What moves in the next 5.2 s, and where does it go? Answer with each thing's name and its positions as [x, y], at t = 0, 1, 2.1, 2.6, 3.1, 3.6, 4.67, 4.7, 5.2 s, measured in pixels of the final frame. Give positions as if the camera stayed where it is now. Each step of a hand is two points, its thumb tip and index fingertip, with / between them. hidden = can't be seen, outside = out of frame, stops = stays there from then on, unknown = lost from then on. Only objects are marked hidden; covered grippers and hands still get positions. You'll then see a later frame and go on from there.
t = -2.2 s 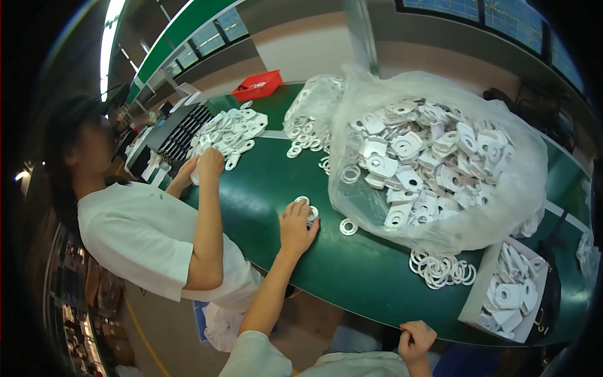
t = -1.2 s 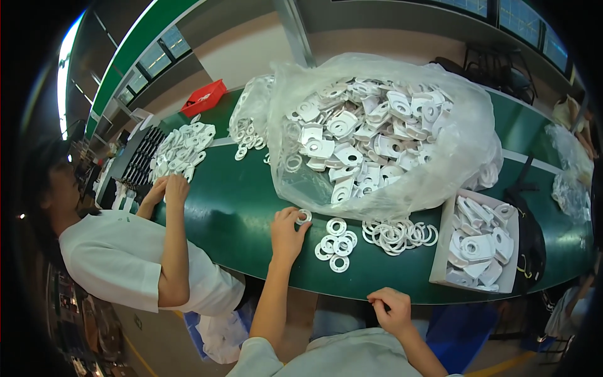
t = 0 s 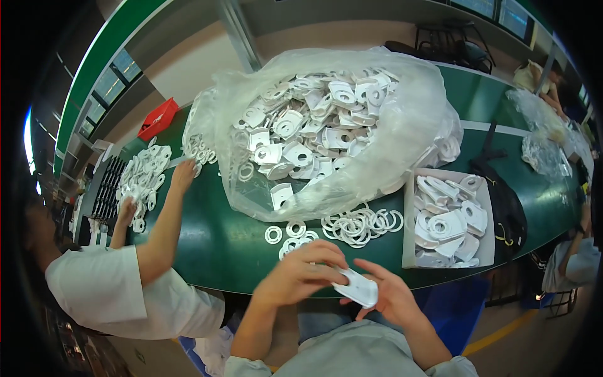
flat white plastic ring: [273, 235] [274, 222] [347, 276] [357, 273] [368, 270] [361, 263] [380, 267] [380, 267] [373, 265]
white plastic plate with hole: [356, 287] [371, 272] [353, 283] [363, 280] [372, 278] [365, 272] [381, 276] [381, 276] [376, 273]
white C-shaped clip: hidden hidden hidden hidden [345, 206] [352, 244] [344, 265] [345, 266] [334, 272]
left hand: [329, 275]/[341, 269] [291, 220]/[289, 208] [342, 275]/[339, 263] [333, 232]/[330, 224] [334, 204]/[334, 202] [348, 256]/[349, 248] [336, 264]/[331, 257] [339, 263]/[335, 254] [329, 266]/[330, 260]
right hand: [374, 281]/[357, 266] [376, 272]/[369, 262] [351, 284]/[346, 272] unknown

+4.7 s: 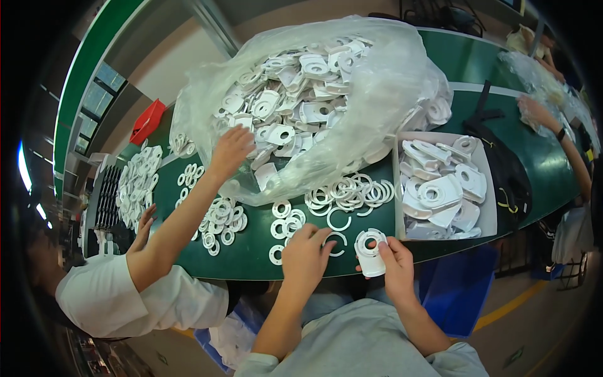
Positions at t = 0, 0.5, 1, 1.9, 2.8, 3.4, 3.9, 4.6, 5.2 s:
flat white plastic ring: [370, 243] [362, 241] [352, 242] [349, 250] [350, 257] [353, 260] [354, 259] [354, 255] [360, 272]
white plastic plate with hole: [371, 253] [364, 250] [353, 252] [351, 259] [353, 264] [356, 266] [357, 265] [356, 262] [363, 274]
white C-shaped clip: [334, 244] [322, 252] [350, 239] [349, 247] [350, 253] [353, 256] [354, 255] [353, 252] [360, 270]
left hand: [328, 242]/[323, 233] [316, 246]/[317, 239] [338, 249]/[339, 242] [334, 257]/[334, 243] [339, 259]/[339, 254] [338, 264]/[339, 258] [338, 261]/[339, 254] [337, 270]/[341, 256] [345, 272]/[344, 255]
right hand: [382, 241]/[368, 242] [378, 242]/[361, 239] [363, 247]/[352, 241] [351, 262]/[346, 247] [357, 258]/[349, 255] [359, 253]/[351, 260] [359, 255]/[353, 258] [353, 265]/[351, 254] [360, 270]/[359, 263]

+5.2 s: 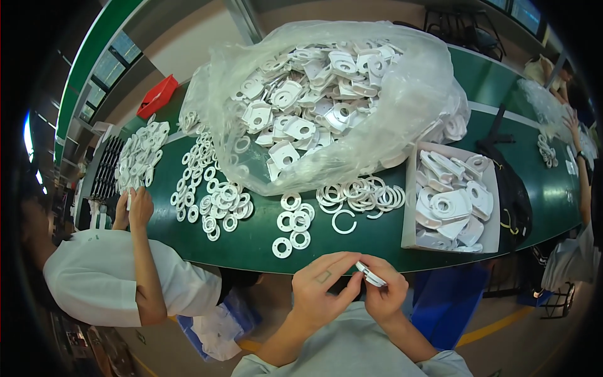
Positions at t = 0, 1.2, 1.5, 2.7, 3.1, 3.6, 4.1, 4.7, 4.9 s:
flat white plastic ring: [368, 273] hidden hidden [367, 272] [367, 278] [362, 283] [357, 263] [357, 270] [377, 268]
white plastic plate with hole: [371, 275] [385, 304] [384, 308] [373, 276] [371, 283] [370, 287] [364, 269] [365, 275] [383, 273]
white C-shaped clip: [368, 271] hidden hidden [367, 269] [367, 276] [362, 280] [357, 260] [357, 267] [378, 266]
left hand: [354, 272]/[357, 254] [371, 330]/[365, 297] [367, 330]/[365, 309] [352, 277]/[355, 261] [353, 283]/[355, 271] [350, 278]/[354, 267] [354, 274]/[350, 247] [355, 278]/[354, 261] [340, 264]/[345, 263]
right hand: [367, 271]/[368, 264] [366, 313]/[376, 309] [363, 318]/[375, 316] [377, 274]/[370, 267] [368, 277]/[364, 273] [370, 273]/[362, 274] [364, 277]/[361, 255] [367, 272]/[364, 258] [399, 261]/[394, 254]

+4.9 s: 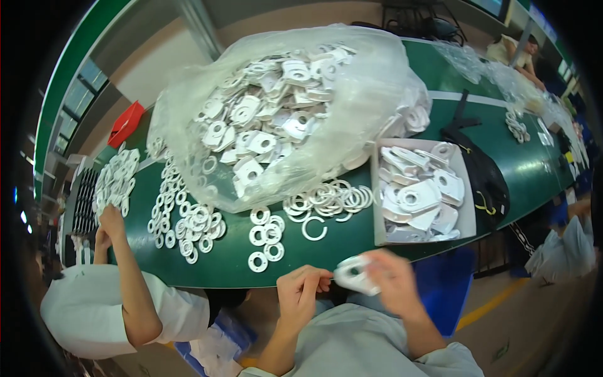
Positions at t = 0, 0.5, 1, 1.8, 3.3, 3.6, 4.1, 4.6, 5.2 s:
white plastic plate with hole: [360, 274] [451, 181] [445, 183] stops
white C-shaped clip: [314, 228] [314, 228] [314, 228] [314, 228] [314, 228] [314, 228] [314, 228] [314, 228] [321, 245]
white plastic plate with hole: [249, 173] [249, 173] [226, 157] [337, 257] [320, 261] [319, 264] [328, 257] [329, 268] [354, 260]
flat white plastic ring: hidden hidden hidden hidden [308, 259] [306, 265] [308, 256] [318, 265] [349, 253]
left hand: [316, 271]/[321, 270] [250, 209]/[244, 204] [233, 162]/[226, 155] [305, 214]/[303, 204] [299, 259]/[297, 250] [305, 260]/[302, 252] [305, 259]/[310, 247] [319, 267]/[316, 257] [321, 234]/[318, 229]
right hand: [374, 261]/[368, 254] [462, 180]/[461, 171] [368, 237]/[362, 220] [344, 257]/[333, 250] [329, 268]/[314, 258] [325, 277]/[323, 236] [330, 256]/[329, 234] [326, 271]/[321, 261] [355, 257]/[346, 249]

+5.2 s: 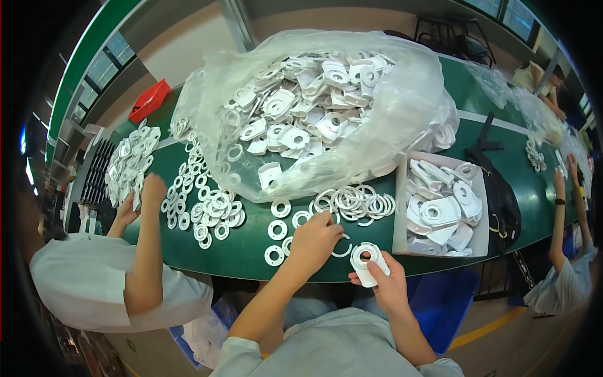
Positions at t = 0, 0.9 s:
white plastic plate with hole: [369, 264] [354, 257]
flat white plastic ring: [366, 256] [351, 249]
left hand: [341, 235]/[339, 230] [334, 249]/[334, 244]
right hand: [371, 262]/[363, 253] [352, 264]/[349, 247]

